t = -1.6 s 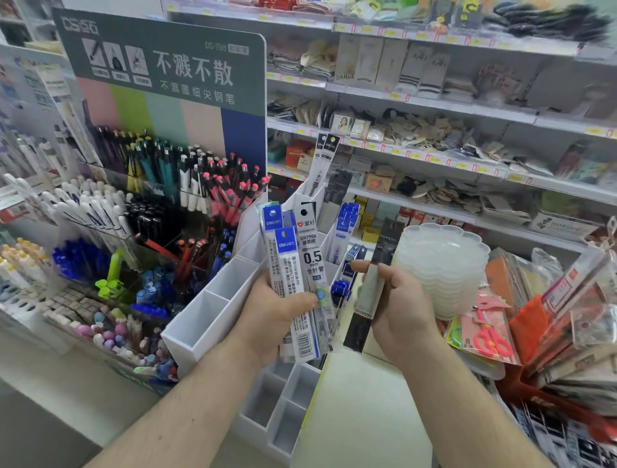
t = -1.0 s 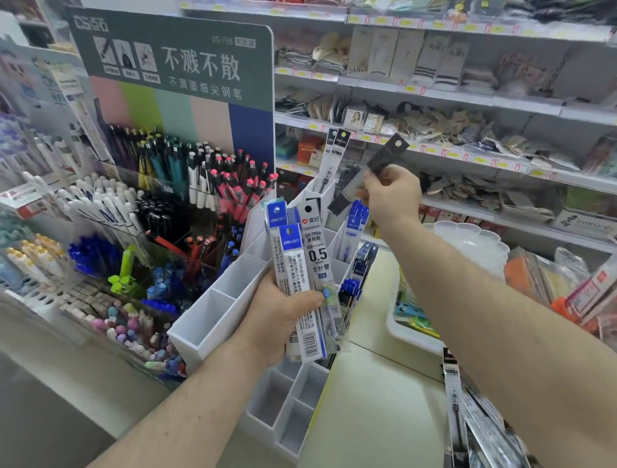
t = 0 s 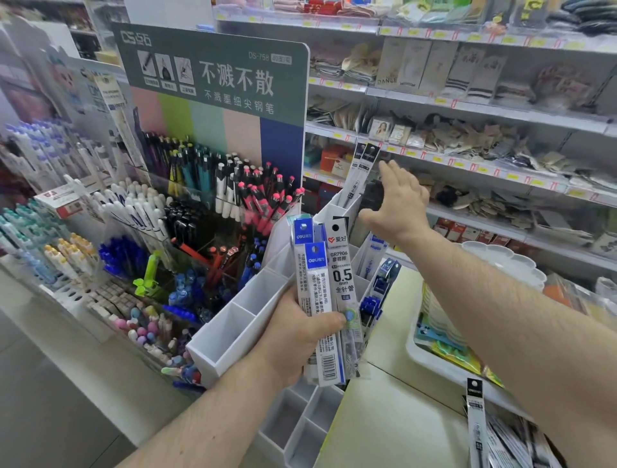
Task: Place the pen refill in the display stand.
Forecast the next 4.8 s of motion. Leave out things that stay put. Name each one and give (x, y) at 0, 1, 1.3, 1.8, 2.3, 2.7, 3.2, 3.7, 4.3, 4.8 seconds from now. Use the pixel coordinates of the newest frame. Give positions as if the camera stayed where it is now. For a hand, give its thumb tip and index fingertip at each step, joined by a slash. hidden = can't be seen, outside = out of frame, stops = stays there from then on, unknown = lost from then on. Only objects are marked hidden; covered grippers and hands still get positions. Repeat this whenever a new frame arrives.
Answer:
bundle of assorted pen refill packs: (325, 301) (320, 299) (319, 294) (231, 255) (233, 266) (238, 267) (298, 248) (344, 263) (335, 267) (336, 263)
white 0.5 refill pack: (343, 288) (420, 284) (445, 278) (424, 228) (343, 173) (323, 199) (323, 202) stops
navy-topped refill pack: hidden hidden hidden hidden hidden hidden hidden (390, 272) (395, 298) (430, 293)
left hand: (346, 322)/(344, 286) (345, 320)/(338, 289) (349, 320)/(342, 288) (268, 269)/(259, 240) (272, 278)/(260, 250) (279, 279)/(262, 250) (326, 267)/(329, 236) (364, 290)/(382, 265) (362, 287)/(366, 270) (357, 286)/(355, 263)
right hand: (366, 209)/(382, 163) (413, 293)/(414, 298) (431, 286)/(433, 293) (406, 240)/(408, 247) (335, 184)/(336, 195) (312, 223)/(321, 228) (323, 226)/(325, 226) (378, 253)/(368, 251) (377, 263)/(370, 259) (453, 256)/(421, 264)

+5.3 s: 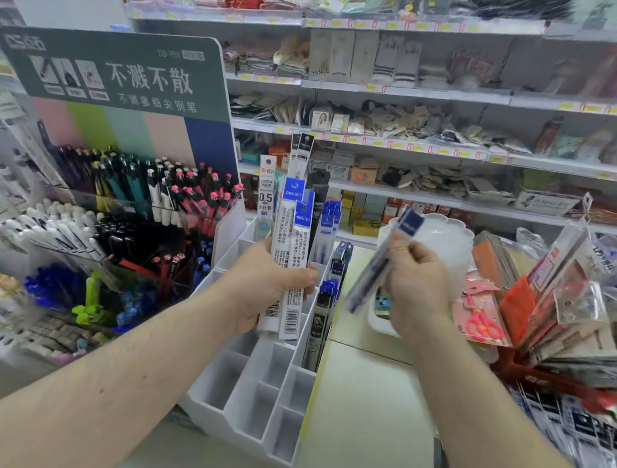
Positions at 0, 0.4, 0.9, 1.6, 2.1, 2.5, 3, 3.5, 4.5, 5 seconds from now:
bundle of assorted pen refill packs: (291, 258) (308, 242) (305, 263) (308, 263) (309, 259) (308, 260) (308, 258) (307, 260) stops
navy-topped refill pack: (383, 262) (388, 260) (340, 268) hidden hidden hidden hidden hidden hidden hidden
blue-topped refill pack: hidden hidden (310, 270) (313, 275) (343, 280) (373, 289) (364, 294) (330, 311) hidden hidden
blue and white refill pack: hidden hidden hidden hidden (312, 258) (307, 257) (307, 256) (307, 257) (357, 265) (361, 255)
left hand: (315, 280)/(311, 263) (333, 266)/(327, 248) (323, 285)/(323, 270) (333, 287)/(338, 266) (326, 282)/(328, 262) (320, 276)/(321, 257) (318, 278)/(318, 258) (319, 278)/(320, 258) (323, 285)/(329, 265) (331, 289)/(331, 261)
right hand: (394, 231)/(384, 245) (394, 251)/(391, 255) (329, 277)/(335, 285) (312, 249)/(325, 259) (349, 257)/(348, 261) (384, 261)/(377, 264) (365, 287)/(362, 296) (330, 317)/(325, 321) (351, 263)/(350, 260) (324, 257)/(330, 266)

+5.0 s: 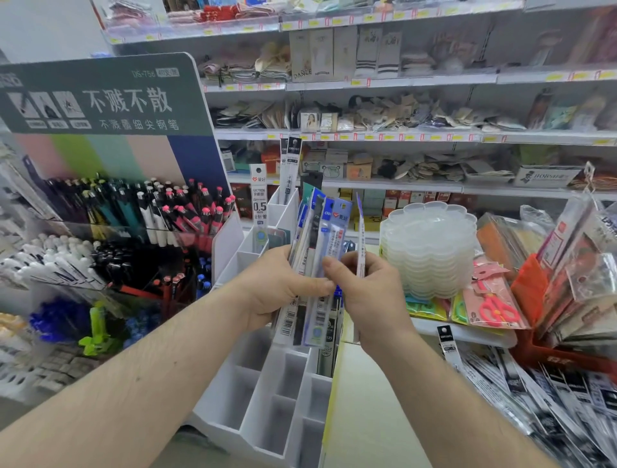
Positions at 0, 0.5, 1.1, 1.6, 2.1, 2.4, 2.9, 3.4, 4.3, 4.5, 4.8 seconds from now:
bundle of assorted pen refill packs: (304, 265) (310, 269) (310, 267) (311, 266) (221, 209) (217, 208) (254, 220) (256, 224) (259, 228) (280, 235) (286, 247)
blue and white refill pack: (362, 253) (389, 261) (377, 252) (386, 228) (405, 198) (312, 236) (332, 261) (366, 238) (325, 238) (317, 230) hidden
translucent pale blue refill pack: (326, 272) (368, 269) (355, 258) (340, 248) (355, 220) (287, 263) hidden hidden hidden hidden hidden
blue and white refill pack: hidden (320, 272) (320, 270) (318, 271) (226, 207) (220, 206) (257, 220) (258, 225) (264, 227) (285, 234) (306, 245)
left hand: (335, 291)/(332, 262) (325, 287)/(328, 265) (338, 295)/(334, 267) (333, 296)/(331, 266) (252, 209)/(246, 196) (247, 212)/(243, 199) (279, 236)/(281, 214) (274, 246)/(287, 216) (275, 242)/(285, 220) (306, 254)/(303, 230) (318, 265)/(318, 232)
right hand: (324, 260)/(331, 268) (357, 250)/(359, 255) (339, 244)/(333, 238) (349, 233)/(351, 241) (370, 213)/(367, 221) (296, 252)/(297, 263) (327, 237)/(314, 260) (365, 235)/(358, 234) (326, 250)/(329, 254) (332, 216)/(330, 221) (289, 234)/(292, 222)

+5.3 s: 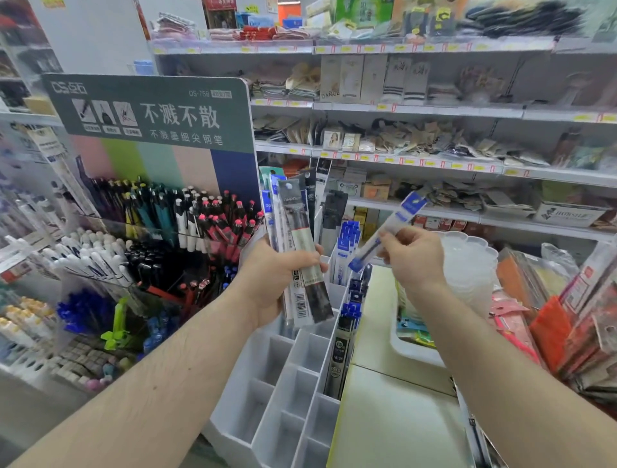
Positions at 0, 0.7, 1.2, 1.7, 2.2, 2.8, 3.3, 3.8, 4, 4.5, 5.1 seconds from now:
bundle of assorted pen refill packs: (294, 251) (302, 253) (308, 257) (304, 258) (307, 258) (319, 266) (309, 263) (311, 259) stops
blue and white refill pack: (388, 232) (347, 253) hidden hidden hidden hidden hidden hidden hidden hidden hidden
bunch of black refill packs: (306, 251) (315, 255) (356, 252) (350, 254) (367, 244) (374, 232) (381, 235) (377, 254) (369, 256) (359, 256) (353, 253)
left hand: (316, 259)/(315, 245) (326, 267)/(325, 254) (332, 276)/(333, 253) (326, 271)/(333, 251) (329, 267)/(332, 254) (337, 283)/(340, 269) (332, 267)/(338, 263) (334, 276)/(333, 261) (335, 274)/(336, 260) (340, 282)/(342, 258) (339, 283)/(338, 258)
right hand: (381, 229)/(376, 235) (340, 265)/(346, 268) (349, 230)/(344, 234) (340, 235)/(349, 249) (367, 220)/(362, 223) (348, 211)/(348, 214) (375, 195)/(377, 200) (361, 230)/(354, 236) (354, 260)/(347, 257) (345, 235)/(335, 245) (361, 237)/(341, 233)

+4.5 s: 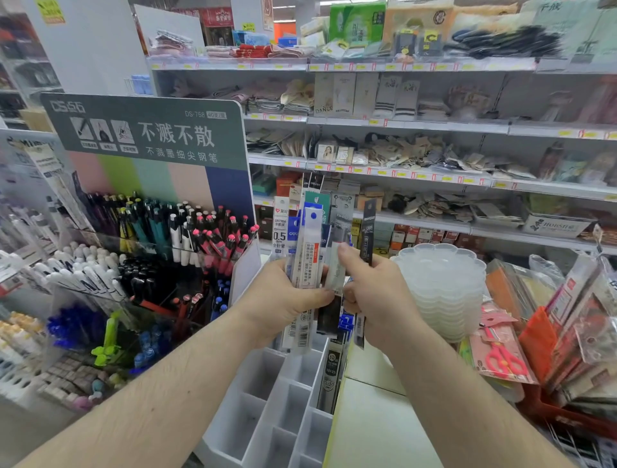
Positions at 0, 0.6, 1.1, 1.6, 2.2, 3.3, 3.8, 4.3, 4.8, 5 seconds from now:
bundle of assorted pen refill packs: (306, 273) (306, 275) (308, 272) (274, 258) (278, 258) (281, 261) (308, 278) (310, 288) (316, 285) (318, 285)
bunch of black refill packs: (349, 270) (344, 267) (340, 267) (381, 221) (334, 223) (321, 225) hidden hidden hidden hidden
pair of white refill packs with blue top: hidden hidden hidden hidden hidden hidden (314, 274) (344, 293) (358, 292) (361, 288)
left hand: (331, 295)/(333, 272) (330, 296)/(329, 272) (329, 296)/(332, 274) (305, 261)/(300, 249) (307, 264)/(302, 252) (311, 266)/(306, 254) (335, 293)/(339, 282) (336, 300)/(347, 283) (332, 290)/(344, 287) (333, 293)/(342, 286)
right hand: (336, 249)/(326, 259) (351, 251)/(332, 247) (336, 257)/(326, 249) (369, 221)/(375, 216) (326, 229)/(330, 227) (314, 255)/(314, 205) (292, 269)/(303, 258) (324, 277)/(323, 266) (345, 268)/(341, 257) (345, 267)/(341, 257)

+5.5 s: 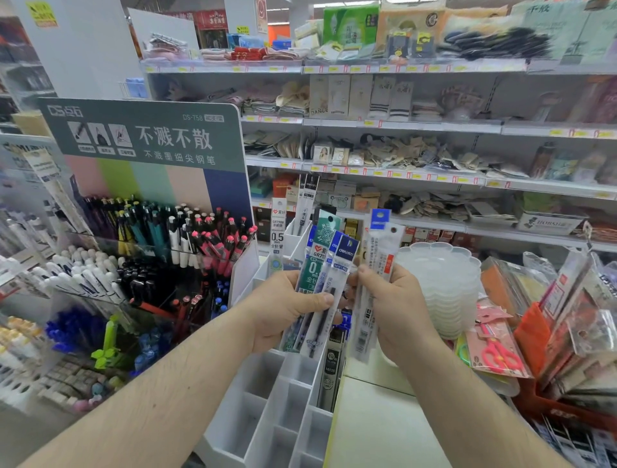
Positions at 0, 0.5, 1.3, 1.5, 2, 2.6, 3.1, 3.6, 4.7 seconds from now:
bundle of assorted pen refill packs: (318, 288) (310, 277) (321, 291) (314, 289) (316, 290) (316, 288) (312, 288) (310, 291) (311, 284)
pair of white refill packs with blue top: (374, 287) (428, 260) (418, 271) (410, 269) (393, 273) (385, 303) (391, 270) (432, 283) (387, 310)
navy-topped refill pack: (330, 294) (378, 269) (387, 272) (382, 273) (369, 289) (354, 302) hidden hidden hidden
blue-topped refill pack: hidden (318, 283) (328, 296) (321, 295) (323, 296) (324, 295) (344, 286) (393, 287) (363, 319)
left hand: (331, 299)/(338, 288) (326, 285)/(332, 284) (334, 298)/(339, 294) (329, 292)/(335, 293) (330, 294)/(335, 293) (331, 294)/(337, 292) (328, 292)/(338, 296) (327, 290)/(334, 298) (320, 282)/(332, 282)
right hand: (358, 264)/(349, 257) (392, 248)/(396, 254) (401, 258)/(399, 263) (394, 256)/(393, 260) (376, 268)/(378, 282) (366, 303)/(367, 304) (359, 267)/(366, 272) (409, 277)/(408, 286) (371, 317)/(374, 329)

